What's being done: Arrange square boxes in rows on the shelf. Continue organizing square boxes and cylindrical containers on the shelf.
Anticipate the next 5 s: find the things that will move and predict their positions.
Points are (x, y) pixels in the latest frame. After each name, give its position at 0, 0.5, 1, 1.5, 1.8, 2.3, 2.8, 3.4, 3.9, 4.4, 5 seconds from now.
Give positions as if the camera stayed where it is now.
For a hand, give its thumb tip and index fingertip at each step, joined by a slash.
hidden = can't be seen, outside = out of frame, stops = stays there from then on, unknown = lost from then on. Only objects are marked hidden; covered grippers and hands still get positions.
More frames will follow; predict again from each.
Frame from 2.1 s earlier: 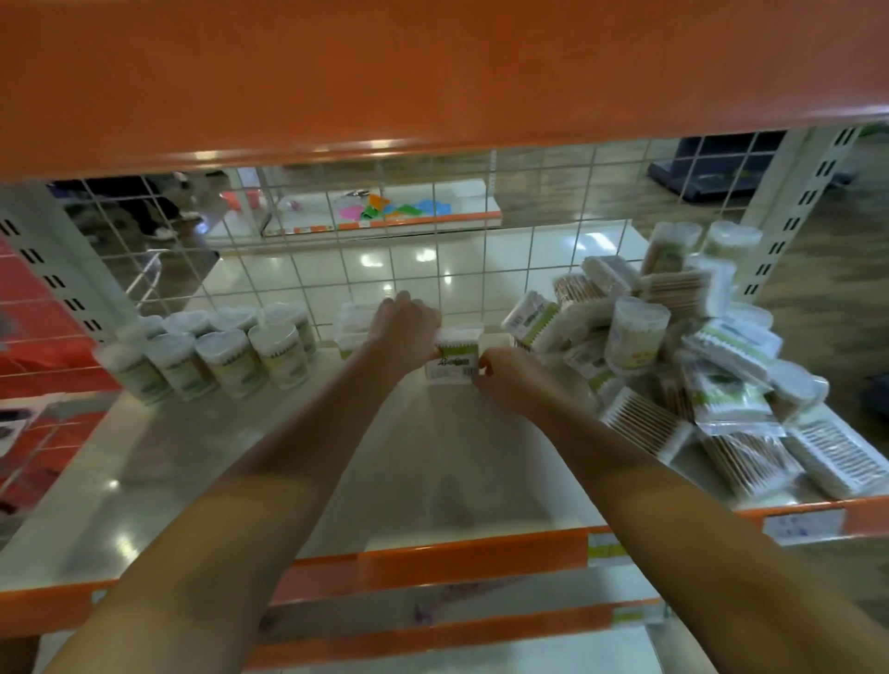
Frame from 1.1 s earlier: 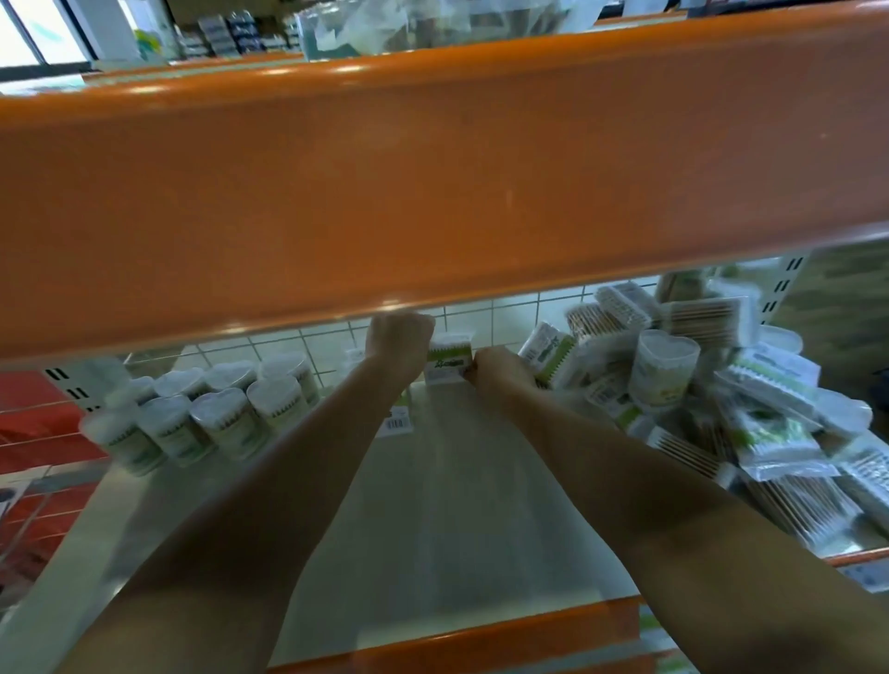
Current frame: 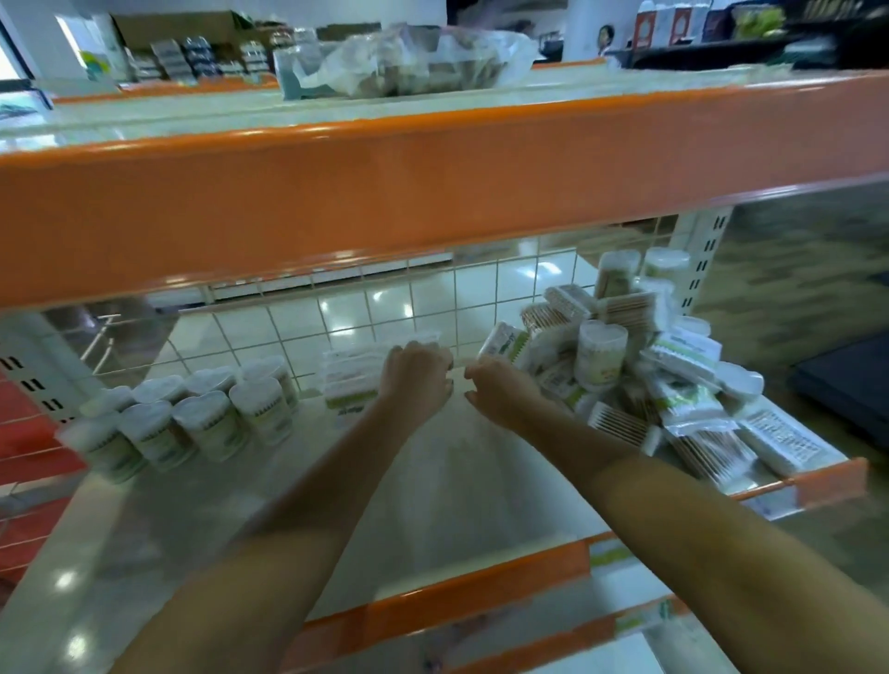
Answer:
green-label cotton swab pack: (622, 428) (610, 435) (597, 442) (596, 447) (575, 453) (541, 461) (527, 480) (502, 472) (520, 463) (479, 441) (449, 419)
left hand: (447, 368)/(443, 357) (529, 419)/(527, 398) (564, 462)/(563, 443) (556, 481)/(560, 462) (537, 459)/(543, 446) (506, 455)/(495, 454) (507, 468)/(511, 473) (512, 459)/(493, 466) (487, 451)/(478, 431) (471, 432)/(471, 412) (428, 399)/(432, 387)
right hand: (464, 387)/(467, 370) (569, 427)/(573, 401) (607, 448)/(617, 417) (589, 464)/(613, 419) (579, 447)/(589, 409) (556, 455)/(559, 446) (548, 468)/(548, 455) (527, 506)/(516, 457) (541, 491)/(526, 462) (506, 470)/(506, 449) (477, 435)/(476, 433)

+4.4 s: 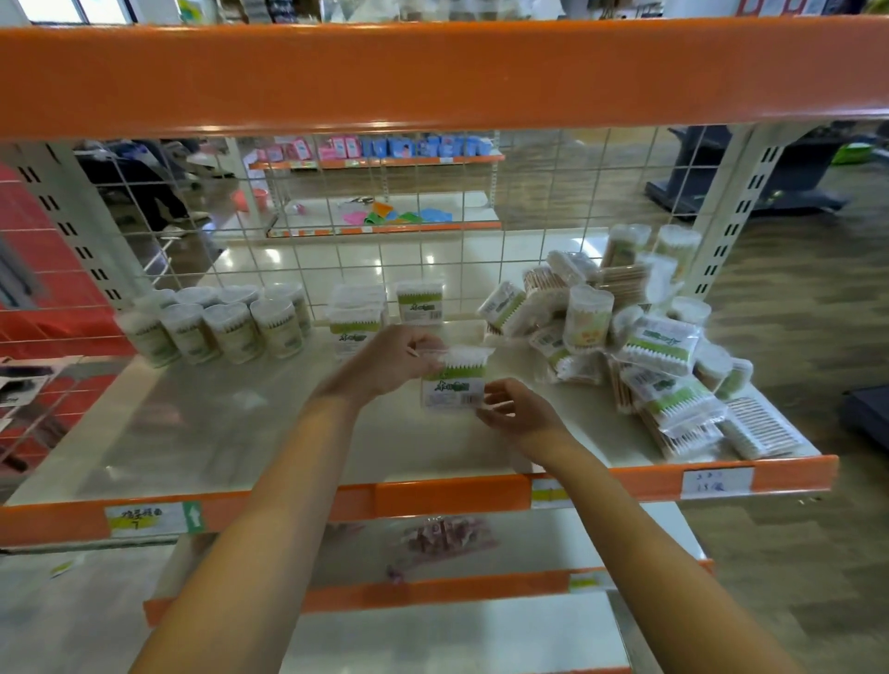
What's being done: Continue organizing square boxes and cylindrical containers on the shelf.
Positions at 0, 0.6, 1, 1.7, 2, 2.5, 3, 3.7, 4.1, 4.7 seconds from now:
green-label cotton swab pack: (454, 377) (436, 360) (433, 329) (428, 311) (427, 310) (423, 310) stops
clear cylindrical swab container: (588, 318) (588, 318) (588, 318) (588, 318) (588, 318) (588, 318) (588, 318) (574, 308) (543, 322) (394, 373)
left hand: (444, 364)/(449, 348) (418, 336)/(425, 327) (415, 310)/(418, 301) (407, 297)/(414, 278) (409, 300)/(412, 275) (453, 321)/(457, 291) (535, 350)/(525, 315) (547, 365)/(538, 334) (510, 378)/(503, 342) (367, 425)/(359, 389)
right hand: (475, 407)/(481, 391) (460, 378)/(461, 377) (444, 346)/(453, 334) (445, 320)/(451, 320) (451, 320)/(457, 317) (478, 331)/(479, 313) (589, 329)/(593, 319) (564, 312)/(612, 295) (523, 327)/(562, 307) (375, 373)/(397, 360)

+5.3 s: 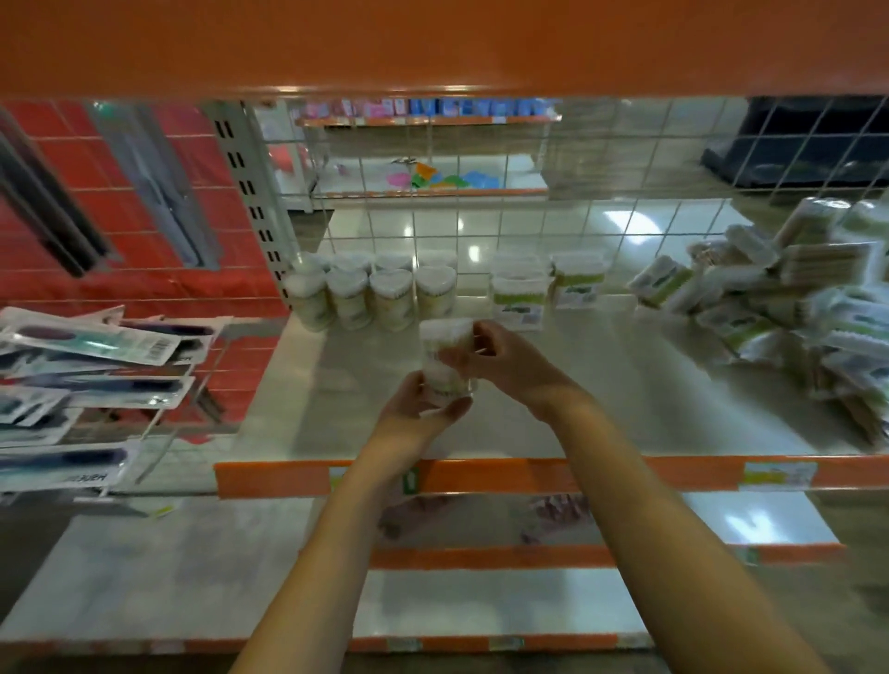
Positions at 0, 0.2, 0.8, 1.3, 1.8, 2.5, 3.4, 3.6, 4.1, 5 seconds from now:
clear cylindrical swab container: (447, 357) (429, 358) (406, 330) (393, 364) (301, 354) (297, 327) (303, 315) stops
left hand: (467, 395)/(447, 375) (449, 393)/(433, 374) (392, 353)/(385, 316) (392, 365)/(390, 327) (309, 365)/(316, 323) (302, 329)/(279, 304) (302, 319)/(273, 292) (281, 339)/(259, 326) (403, 359)/(399, 355) (663, 362)/(660, 340)
right hand: (439, 352)/(443, 335) (424, 342)/(426, 335) (420, 361)/(439, 318) (381, 406)/(408, 376) (334, 399)/(352, 365) (304, 357)/(329, 342) (321, 346)/(337, 337) (333, 348)/(350, 340) (433, 340)/(447, 329) (689, 366)/(699, 357)

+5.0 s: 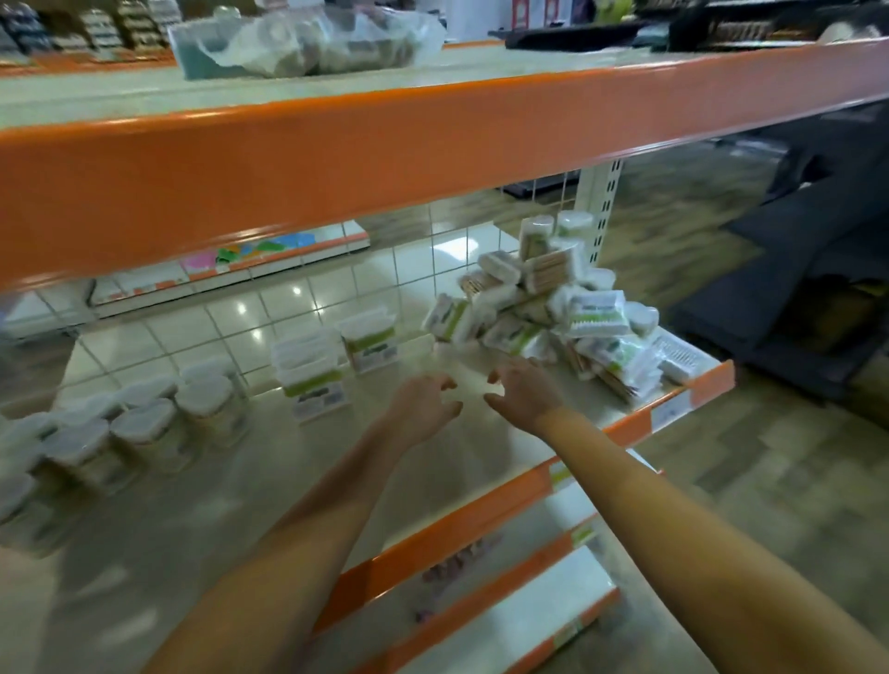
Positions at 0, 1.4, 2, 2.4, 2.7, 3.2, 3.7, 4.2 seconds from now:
green-label cotton swab pack: (449, 318) (443, 313) (457, 359) (468, 413) (467, 434) (437, 429) (439, 415) (418, 397)
left hand: (459, 398)/(454, 375) (462, 366)/(445, 321) (455, 378)/(438, 347) (460, 418)/(425, 386) (467, 443)/(467, 431) (444, 437)/(433, 425) (429, 406)/(423, 393) (404, 381)/(396, 377)
right hand: (482, 392)/(491, 378) (454, 321)/(455, 326) (462, 353)/(472, 362) (471, 401)/(485, 403) (465, 410)/(461, 405) (472, 456)/(464, 447) (462, 432)/(457, 422) (458, 410)/(452, 395)

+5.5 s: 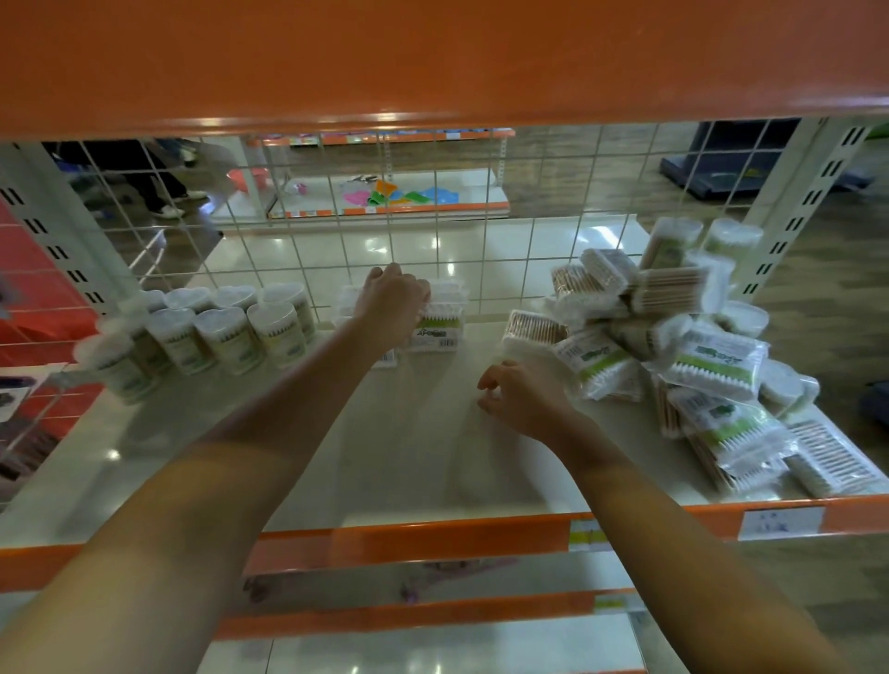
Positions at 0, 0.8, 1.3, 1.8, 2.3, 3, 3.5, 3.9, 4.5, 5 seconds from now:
green-label cotton swab pack: (597, 360) (597, 360) (597, 360) (597, 360) (597, 360) (597, 360) (597, 360) (597, 360) (608, 372) (576, 357)
left hand: (420, 308)/(421, 290) (431, 310)/(428, 284) (412, 309)/(397, 277) (417, 308)/(398, 291) (416, 312)/(400, 290) (416, 309)/(411, 274) (521, 367)/(521, 331) (575, 352)/(565, 360) (594, 363)/(580, 359) (557, 367)/(554, 360)
right hand: (477, 393)/(479, 377) (477, 388)/(477, 376) (466, 350)/(477, 327) (449, 331)/(448, 324) (444, 344)/(444, 330) (473, 341)/(485, 334) (580, 361)/(568, 346) (607, 422)/(600, 398) (604, 440)/(602, 422) (586, 408)/(592, 399)

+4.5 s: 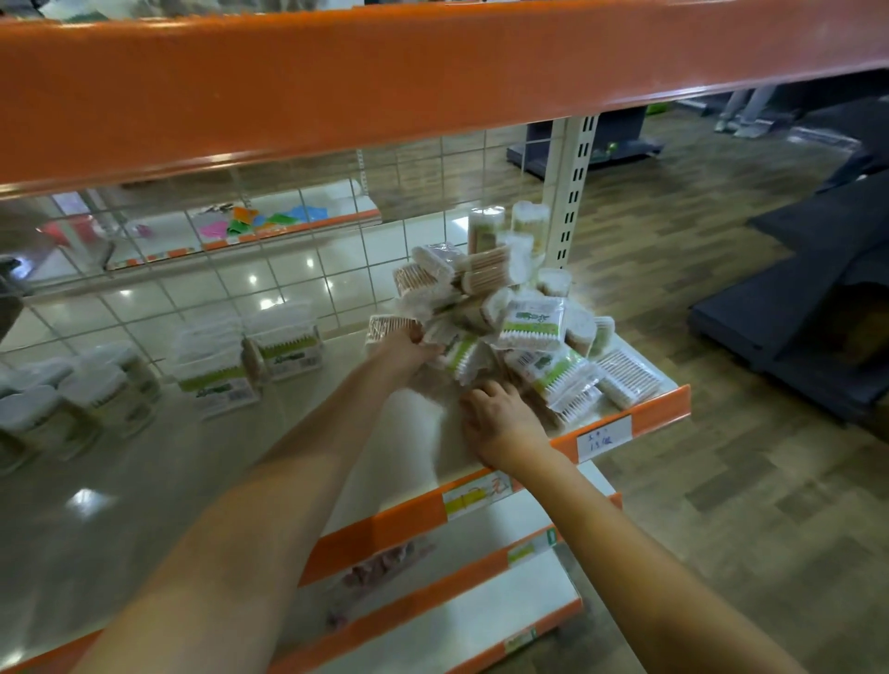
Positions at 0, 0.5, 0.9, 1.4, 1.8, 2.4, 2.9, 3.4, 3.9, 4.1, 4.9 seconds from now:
green-label cotton swab pack: (460, 353) (421, 348) (377, 372) (304, 389) (287, 367) stops
clear square cotton swab box: (389, 329) (389, 329) (389, 329) (389, 329) (389, 329) (389, 329) (389, 329) (389, 329) (389, 329) (396, 328) (390, 359)
left hand: (447, 348)/(436, 347) (409, 361)/(406, 354) (377, 405)/(375, 392) (266, 435)/(265, 417) (262, 433)/(250, 407) (273, 427)/(264, 404) (291, 423)/(285, 397) (372, 380)/(364, 350) (380, 356)/(381, 322) (375, 352)/(385, 316) (382, 385)/(386, 346)
right hand: (465, 413)/(463, 398) (442, 390)/(450, 380) (391, 380)/(382, 382) (319, 386)/(323, 380) (308, 369)/(307, 356) (311, 364)/(313, 349) (338, 375)/(341, 356) (412, 377)/(408, 361) (437, 372)/(430, 354) (443, 373)/(428, 357) (438, 385)/(428, 367)

